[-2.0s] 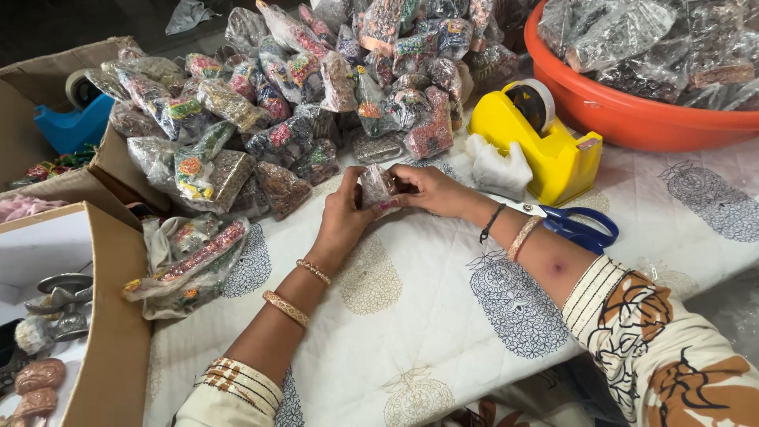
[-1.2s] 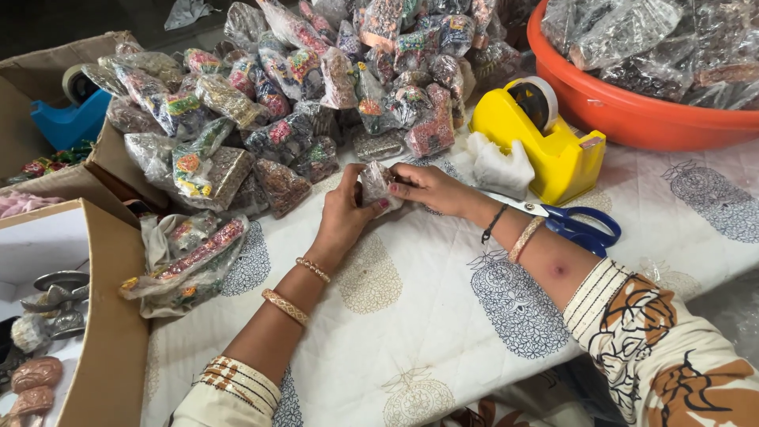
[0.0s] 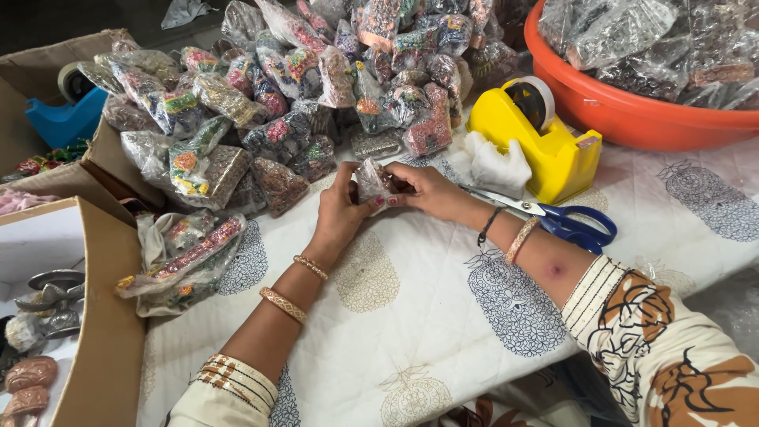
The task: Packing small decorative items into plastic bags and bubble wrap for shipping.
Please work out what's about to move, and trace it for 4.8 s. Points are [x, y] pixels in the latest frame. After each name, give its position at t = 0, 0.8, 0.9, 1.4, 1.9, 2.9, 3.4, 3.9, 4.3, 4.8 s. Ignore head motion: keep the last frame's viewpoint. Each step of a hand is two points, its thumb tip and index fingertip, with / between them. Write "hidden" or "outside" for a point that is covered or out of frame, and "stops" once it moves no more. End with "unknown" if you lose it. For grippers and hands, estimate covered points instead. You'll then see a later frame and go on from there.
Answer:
right hand: [389, 202]/[378, 174] [383, 193]/[378, 177] [382, 193]/[377, 178] [381, 194]/[381, 177] [384, 194]/[381, 179] [576, 100]/[576, 96] [567, 132]/[576, 131] [574, 119]/[583, 117] [585, 138]/[595, 111] [589, 150]/[592, 147]

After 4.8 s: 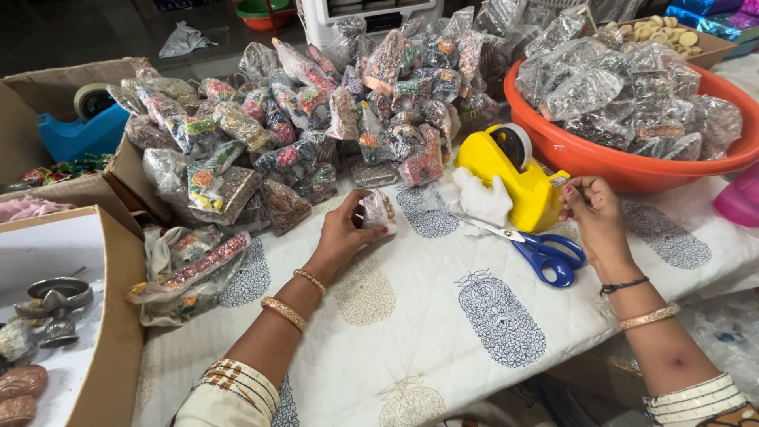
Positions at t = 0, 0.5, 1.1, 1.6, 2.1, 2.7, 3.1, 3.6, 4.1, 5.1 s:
right hand: [566, 189]/[569, 186] [565, 190]/[565, 190] [562, 192]/[563, 193] [567, 193]/[568, 193] [557, 204]/[563, 204] [396, 239]/[400, 231] [387, 230]/[387, 222] [396, 230]/[382, 216] [384, 228]/[387, 199] [392, 226]/[393, 201]

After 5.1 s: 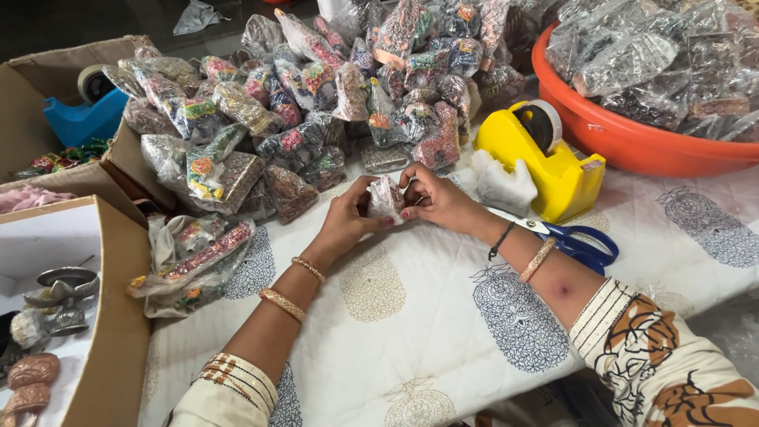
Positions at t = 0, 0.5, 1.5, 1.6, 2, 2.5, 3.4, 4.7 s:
copper-brown ornament in clear plastic: [384, 198] [383, 198] [384, 187] [383, 189] [385, 190] [384, 194] [385, 199] [353, 148]
left hand: [393, 224]/[382, 182] [394, 223]/[379, 183] [378, 204]/[361, 185] [378, 203]/[360, 185] [389, 207]/[359, 181] [402, 220]/[385, 196] [400, 223]/[383, 195] [370, 165]/[338, 137]
right hand: [403, 215]/[404, 189] [400, 212]/[400, 191] [405, 201]/[395, 176] [402, 205]/[391, 180] [401, 208]/[396, 181] [401, 207]/[401, 175] [399, 215]/[397, 185] [409, 190]/[414, 165]

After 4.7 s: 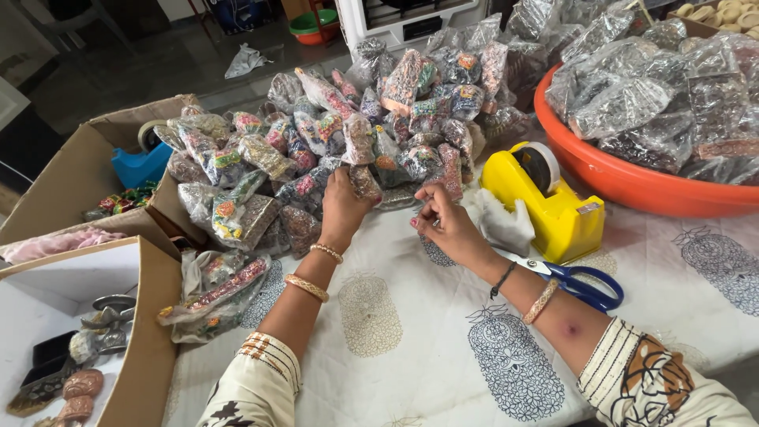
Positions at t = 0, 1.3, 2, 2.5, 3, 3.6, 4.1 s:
left hand: [379, 199]/[349, 173] [368, 194]/[349, 178] [424, 275]/[411, 241] stops
right hand: [415, 223]/[420, 199] [437, 188]/[442, 168] [481, 190]/[474, 183] [468, 198]/[463, 187] [579, 415]/[571, 405] [700, 396]/[698, 394] outside/[748, 405]

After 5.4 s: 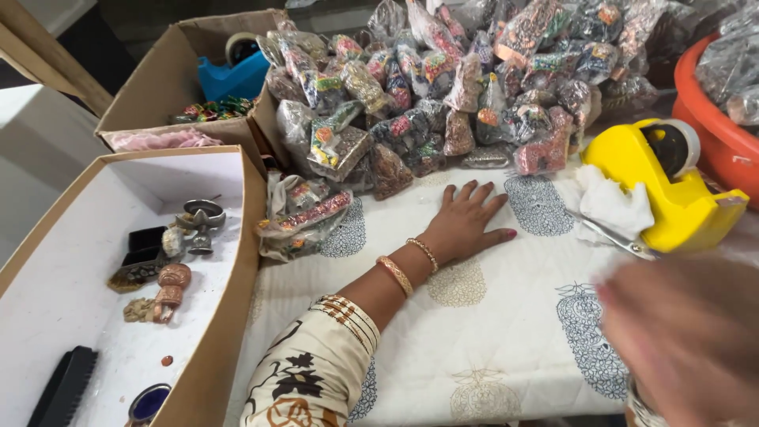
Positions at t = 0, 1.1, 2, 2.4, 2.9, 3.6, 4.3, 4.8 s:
left hand: [513, 235]/[503, 196] [309, 185]/[294, 175] [294, 171]/[283, 163] [259, 109]/[234, 97] [241, 107]/[228, 101] [242, 113]/[224, 118] [252, 116]/[226, 114] [234, 109]/[215, 109]

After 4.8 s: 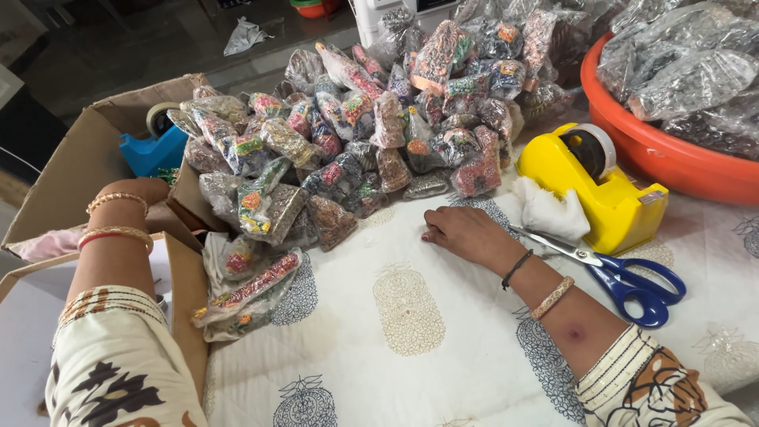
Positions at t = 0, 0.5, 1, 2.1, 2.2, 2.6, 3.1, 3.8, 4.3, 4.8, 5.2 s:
white wiping cloth: [550, 210] [550, 210] [550, 210] [550, 210] [541, 231] [531, 208] [420, 201] [463, 187] [434, 194] [437, 210] [489, 239]
dark blue painted figurine: hidden hidden [376, 240] [401, 241] [406, 239] [417, 237] [433, 226] [460, 208] [454, 212] [433, 242] [369, 275]
orange and teal painted figurine: hidden [133, 70] [411, 229] [437, 238] stops
left hand: [163, 188]/[144, 191] [159, 100]/[112, 103] [402, 238]/[380, 229] [408, 221]/[395, 220] [412, 225]/[400, 223] [420, 214]/[411, 221] [420, 205]/[430, 208] [477, 228]/[453, 198] [449, 239]/[462, 209] [436, 251]/[438, 219] [379, 260]/[366, 265]
right hand: [425, 238]/[439, 230] [422, 235]/[438, 228] [423, 200]/[407, 220] [502, 209]/[511, 196] [521, 224]/[525, 202] [495, 175]/[494, 164] [413, 224]/[408, 193] [482, 171]/[471, 184] [462, 181]/[446, 187] [443, 207]/[445, 222] [464, 224]/[489, 220]

